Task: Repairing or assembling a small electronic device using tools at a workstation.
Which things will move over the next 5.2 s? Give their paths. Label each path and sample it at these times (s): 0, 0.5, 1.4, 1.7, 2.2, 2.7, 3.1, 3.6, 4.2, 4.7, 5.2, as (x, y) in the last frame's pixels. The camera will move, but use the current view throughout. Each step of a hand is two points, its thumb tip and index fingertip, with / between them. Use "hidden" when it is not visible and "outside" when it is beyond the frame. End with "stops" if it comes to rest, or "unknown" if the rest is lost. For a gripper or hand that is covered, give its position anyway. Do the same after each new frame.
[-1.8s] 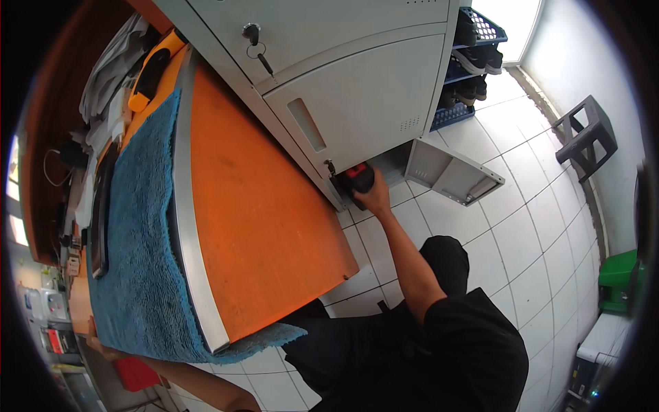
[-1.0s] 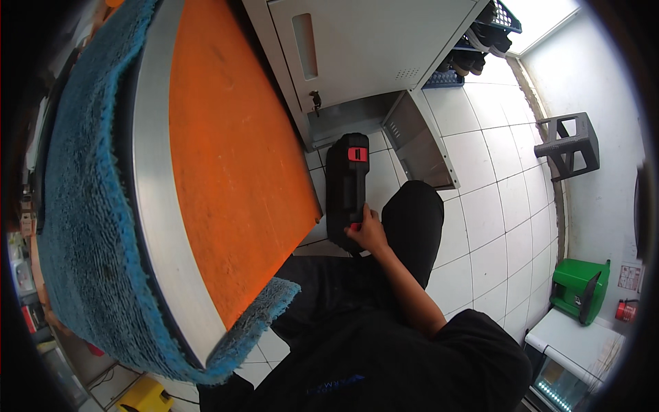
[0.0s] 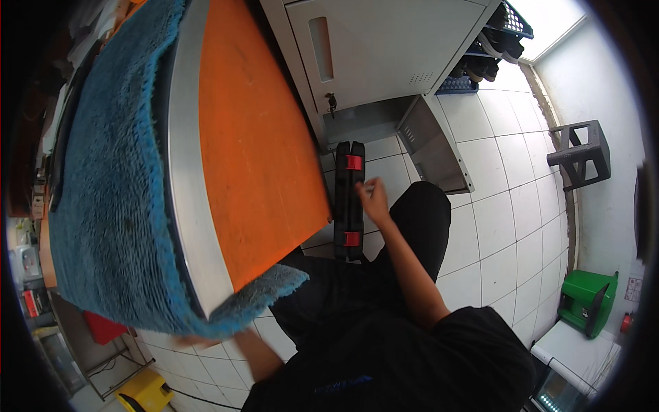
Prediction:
black tool case with red latches: (349, 201) (364, 195) (370, 205) (372, 205) (372, 197) (366, 198) (367, 196) (369, 196) (372, 191) (400, 176) (400, 176)
left hand: (198, 329)/(182, 319) (362, 222)/(355, 204) (371, 216)/(365, 216) (374, 216)/(370, 215) (378, 215)/(373, 213) (372, 214)/(367, 213) (363, 211)/(356, 206) (354, 209)/(345, 202) (355, 221)/(348, 202) (267, 235)/(257, 218) (309, 240)/(272, 216)
right hand: (357, 183)/(367, 177) (370, 198)/(377, 194) (369, 175)/(377, 162) (373, 160)/(368, 158) (378, 241)/(388, 219) (379, 216)/(385, 202) (384, 205)/(392, 186) (402, 178)/(409, 168) (417, 164)/(427, 155) (388, 167)/(389, 160) (386, 160)/(389, 151)

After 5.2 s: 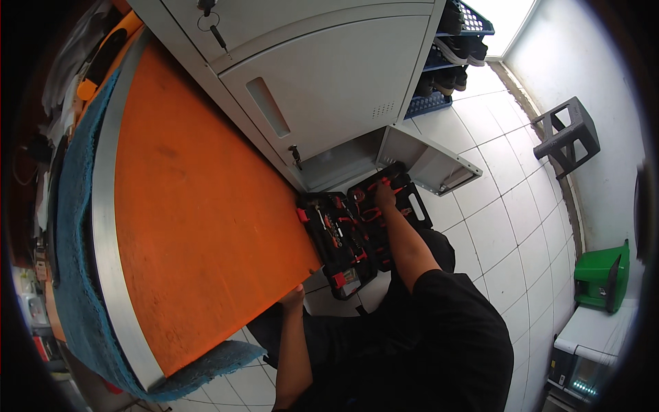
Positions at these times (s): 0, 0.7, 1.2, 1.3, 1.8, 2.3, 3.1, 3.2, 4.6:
red-handled pliers: (379, 184) (364, 211) (401, 227) (405, 237) (452, 290) (433, 233) (141, 255) (109, 251) hidden
white marker with black cap: hidden hidden hidden hidden hidden hidden (110, 172) (107, 171) (41, 202)
left hand: (303, 286)/(265, 265) (304, 282)/(273, 258) (321, 273)/(302, 266) (322, 297)/(312, 294) (294, 313)/(296, 298) (137, 180)/(144, 185) (117, 164)/(106, 167) (113, 164)/(105, 167) (51, 172)/(40, 203)
right hand: (376, 190)/(378, 181) (357, 211)/(369, 209) (386, 234)/(389, 238) (394, 246)/(394, 250) (437, 274)/(428, 269) (418, 224)/(403, 214) (274, 274)/(286, 260) (259, 273)/(274, 258) unknown

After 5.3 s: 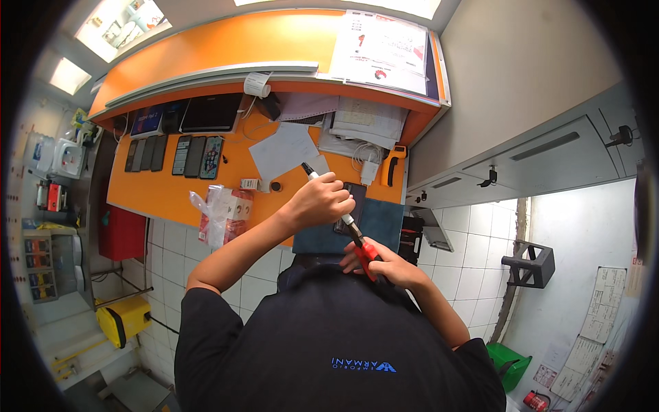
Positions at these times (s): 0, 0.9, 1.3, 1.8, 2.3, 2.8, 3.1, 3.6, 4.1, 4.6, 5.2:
red-handled pliers: (364, 250) (378, 239) (390, 223) (422, 204) (389, 223) (386, 220) (386, 220) (382, 217) (391, 218) (389, 223) (385, 213)
white marker with black cap: (328, 196) (331, 216) (335, 231) (333, 231) (320, 210) (327, 205) (331, 196) (341, 160) (340, 166) (335, 169) (335, 169)
small black marker end plug: hidden hidden hidden (392, 208) (384, 202) (381, 198) (381, 197) (377, 196) (385, 197) (383, 199) (380, 196)
left hand: (348, 197)/(341, 200) (343, 220)/(337, 222) (358, 237)/(344, 236) (357, 248)/(330, 238) (327, 214)/(328, 205) (334, 206)/(330, 199) (339, 197)/(334, 193) (343, 170)/(340, 160) (342, 171)/(337, 161) (265, 170)/(264, 157) (286, 194)/(284, 180)
right hand: (372, 268)/(349, 248) (393, 246)/(387, 233) (406, 217)/(402, 214) (436, 202)/(429, 194) (384, 231)/(396, 214) (380, 228)/(394, 210) (381, 229)/(395, 210) (380, 227)/(394, 210) (388, 226)/(401, 208) (398, 222)/(394, 217) (381, 226)/(377, 223)

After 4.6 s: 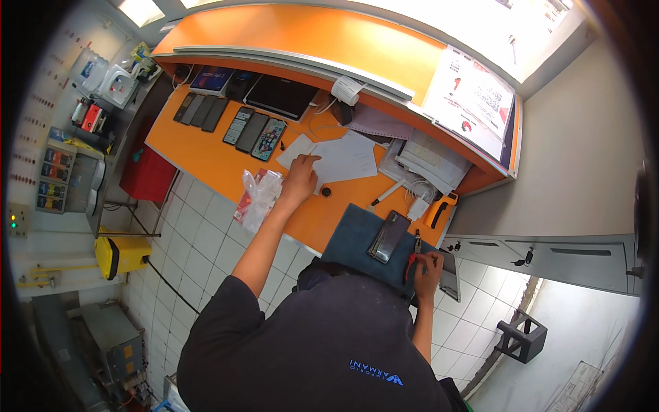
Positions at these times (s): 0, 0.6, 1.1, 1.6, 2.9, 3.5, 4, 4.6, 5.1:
red-handled pliers: (415, 257) (429, 268) stops
small dark ink bottle: (325, 192) (324, 189) (374, 234) (382, 251) (384, 254) (386, 250) (388, 247) (407, 269) (409, 275)
black bottle cap: (325, 191) (326, 188) (380, 232) hidden (391, 255) (402, 254) (413, 252) (432, 269) (431, 285)
left hand: (316, 167)/(319, 154) (326, 196)/(329, 182) (384, 240)/(387, 211) (386, 256)/(388, 243) (399, 260)/(393, 254) (392, 268)/(381, 262) (399, 256)/(389, 252) (411, 280)/(420, 259) (406, 280)/(413, 274)
right hand: (423, 258)/(420, 253) (407, 258)/(404, 254) (381, 235)/(385, 224) (385, 238)/(392, 243) (389, 258)/(394, 246) (398, 264)/(386, 248) (406, 249)/(411, 236) (415, 274)/(435, 256) (411, 294)/(435, 275)

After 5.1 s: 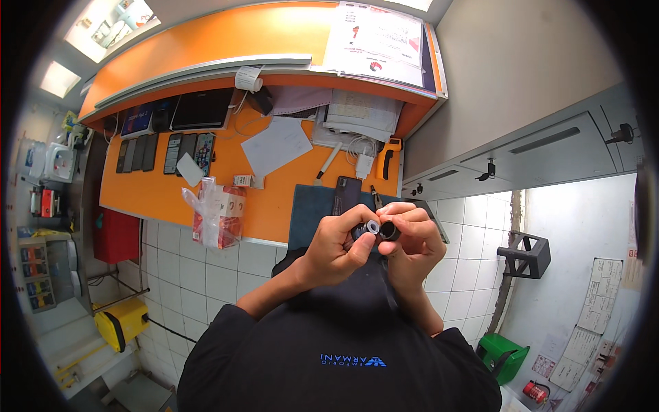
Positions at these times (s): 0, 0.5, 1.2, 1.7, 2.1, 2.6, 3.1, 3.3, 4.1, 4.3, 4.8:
small dark ink bottle: (366, 230) (363, 248) (358, 279) (352, 282) (349, 280) (343, 271) (360, 251) (356, 245) (351, 271) (348, 274) (353, 285)
black bottle cap: (389, 231) (387, 245) (382, 282) (373, 286) (371, 284) (365, 277) (383, 249) (388, 257) (378, 273) (376, 277) (379, 286)
left hand: (371, 237)/(376, 229) (370, 253)/(379, 234) (365, 288)/(370, 276) (359, 287)/(364, 276) (357, 287)/(363, 277) (349, 275)/(359, 267) (354, 248)/(373, 254) (358, 247)/(375, 246) (359, 274)/(370, 253) (352, 279)/(365, 258) (363, 283)/(371, 263)
right hand: (378, 248)/(395, 221) (371, 265)/(392, 233) (365, 293)/(383, 274) (357, 288)/(374, 277) (354, 285)/(373, 279) (350, 274)/(368, 266) (367, 270)/(382, 234) (367, 274)/(387, 245) (354, 280)/(379, 266) (355, 277)/(378, 271) (357, 283)/(380, 279)

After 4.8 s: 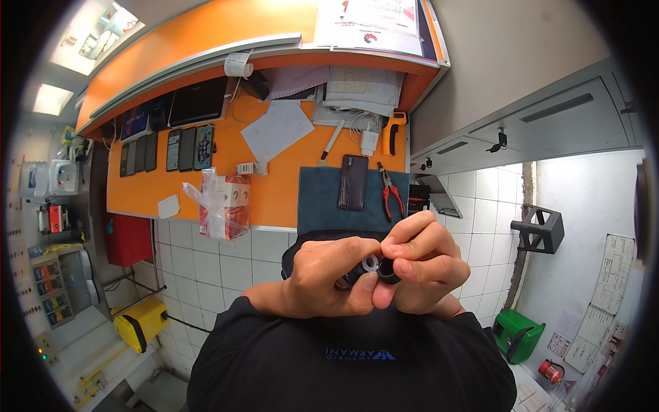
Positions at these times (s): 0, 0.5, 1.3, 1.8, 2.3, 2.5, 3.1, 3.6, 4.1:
small dark ink bottle: (361, 270) (377, 240) (371, 243) (372, 261) (373, 272) (365, 272) (363, 273) (340, 253) (311, 225)
black bottle cap: (388, 271) (414, 238) (400, 245) (398, 263) (402, 266) (396, 268) (394, 276) (369, 257) (338, 232)
left hand: (371, 267)/(379, 245) (379, 248)/(394, 234) (383, 244)/(390, 218) (381, 262)/(382, 242) (387, 269)/(393, 241) (381, 274)/(388, 243) (379, 274)/(383, 245) (358, 255)/(361, 235) (317, 224)/(325, 198)
right hand: (365, 268)/(388, 263) (395, 265)/(423, 225) (377, 259)/(406, 236) (387, 252)/(397, 250) (386, 278)/(414, 253) (377, 270)/(406, 255) (374, 282)/(399, 267) (347, 253)/(379, 248) (329, 221)/(351, 223)

